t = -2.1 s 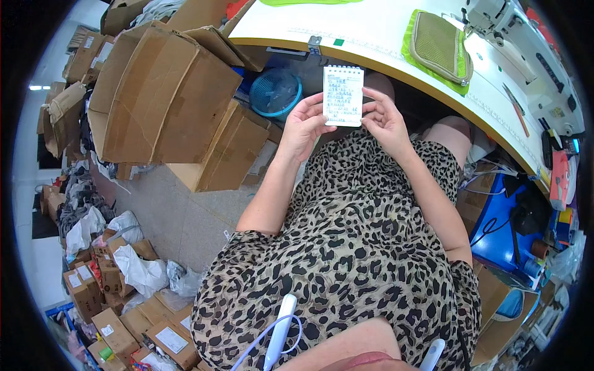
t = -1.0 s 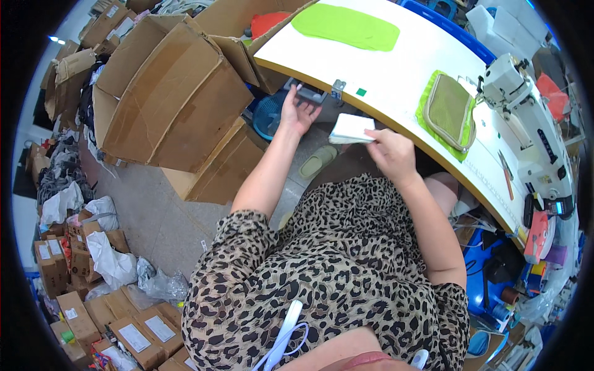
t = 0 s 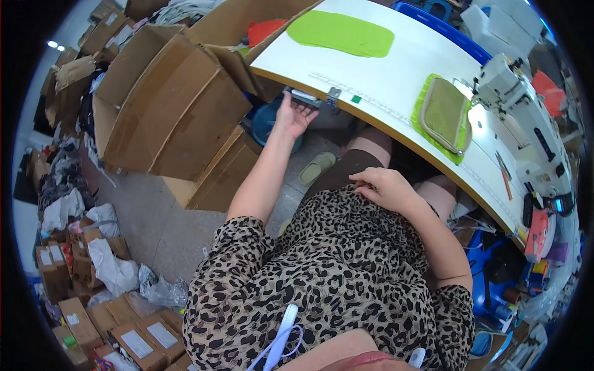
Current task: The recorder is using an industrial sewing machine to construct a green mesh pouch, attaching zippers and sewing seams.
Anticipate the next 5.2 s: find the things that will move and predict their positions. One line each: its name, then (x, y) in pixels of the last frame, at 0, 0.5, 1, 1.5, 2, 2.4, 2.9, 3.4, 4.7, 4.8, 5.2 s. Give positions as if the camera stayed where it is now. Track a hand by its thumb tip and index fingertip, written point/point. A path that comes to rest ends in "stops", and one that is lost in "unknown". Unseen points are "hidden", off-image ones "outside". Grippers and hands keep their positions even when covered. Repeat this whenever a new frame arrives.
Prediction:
left hand: (284, 89)/(304, 95) (350, 65)/(415, 70) unknown
right hand: (360, 191)/(353, 179) (486, 162)/(482, 153) (478, 153)/(475, 148) (480, 156)/(478, 151) (469, 163)/(469, 157) (466, 137)/(463, 133) (467, 135)/(468, 129) (463, 130)/(465, 121) (459, 143)/(460, 136) stops

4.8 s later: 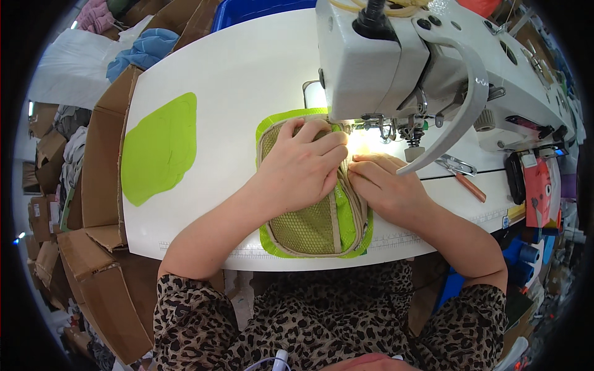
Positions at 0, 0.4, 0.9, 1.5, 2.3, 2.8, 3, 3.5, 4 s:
green mesh zipper pouch: (314, 184) (313, 185) (314, 186) (312, 179) (321, 176) (321, 174) (321, 174) (319, 171) (314, 172)
left hand: (335, 166)/(339, 154) (335, 166)/(341, 154) (338, 167)/(342, 155) (336, 156)/(341, 142) (340, 153)/(341, 140) (343, 219)/(363, 178) (340, 236)/(366, 182) (335, 232)/(356, 191) (343, 235)/(347, 192)
right hand: (360, 188)/(358, 180) (362, 190)/(364, 184) (364, 191)/(364, 184) (365, 181)/(360, 171) (368, 170)/(364, 165) (365, 175)/(367, 164) (365, 176)/(368, 170) (359, 198)/(362, 180) (367, 201)/(365, 192)

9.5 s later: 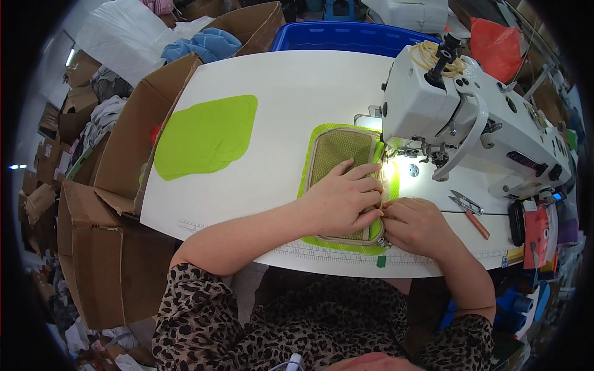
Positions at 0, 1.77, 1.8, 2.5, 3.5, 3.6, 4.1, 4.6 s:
left hand: (376, 214)/(372, 205) (374, 217)/(371, 206) (374, 217)/(371, 206) (375, 217)/(372, 206) (367, 212)/(370, 201) (364, 208)/(367, 199) (362, 203)/(367, 198) (367, 212)/(371, 200)
right hand: (389, 228)/(391, 225) (388, 250)/(387, 227) (388, 250)/(387, 227) (391, 231)/(390, 225) (384, 218)/(383, 214) (382, 212)/(381, 207) (385, 213)/(387, 211) (397, 227)/(394, 220)

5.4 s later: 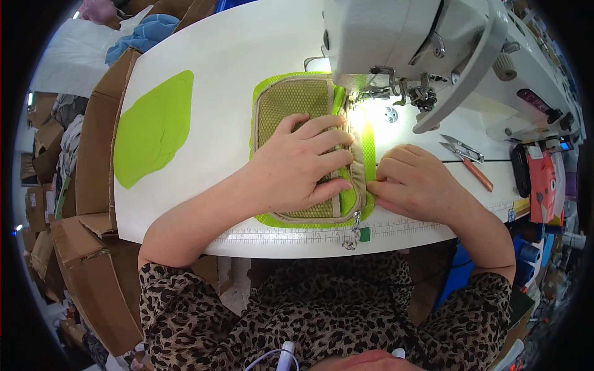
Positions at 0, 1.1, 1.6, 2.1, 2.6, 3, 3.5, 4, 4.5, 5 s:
green mesh zipper pouch: (311, 150) (315, 149) (313, 148) (313, 129) (314, 126) (313, 123) (313, 125) stops
left hand: (339, 186)/(349, 160) (349, 185)/(348, 149) (347, 180)/(350, 145) (348, 153)/(347, 120) (339, 187)/(358, 151) (337, 191)/(354, 153) (336, 186)/(352, 152) (339, 173)/(349, 146) (344, 171)/(354, 143) (351, 173)/(358, 141)
right hand: (383, 198)/(389, 193) (380, 187)/(376, 181) (381, 182)/(378, 176) (377, 160)/(375, 154) (377, 167)/(373, 157) (381, 181)/(383, 177) (378, 182)/(376, 176) (375, 175)/(381, 167) (372, 174)/(375, 165) (374, 174)/(381, 170)

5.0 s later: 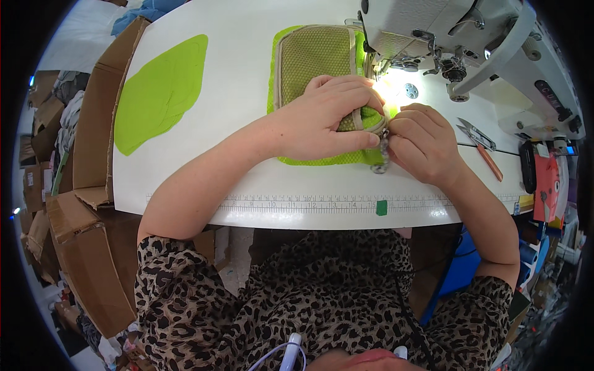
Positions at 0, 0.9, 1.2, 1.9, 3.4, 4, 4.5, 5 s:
green mesh zipper pouch: (329, 95) (331, 95) (333, 93) (330, 92) (329, 94) (332, 80) stops
left hand: (369, 144)/(377, 114) (344, 154)/(376, 127) (342, 154)/(373, 128) (346, 157)/(371, 127) (353, 159)/(376, 118) (359, 137)/(373, 99) (356, 140)/(383, 113) (349, 131)/(367, 119)
right hand: (391, 148)/(400, 144) (398, 152)/(393, 143) (396, 154)/(388, 145) (399, 157)/(386, 143) (404, 150)/(391, 136) (410, 142)/(390, 120) (404, 138)/(389, 116) (397, 151)/(391, 132)

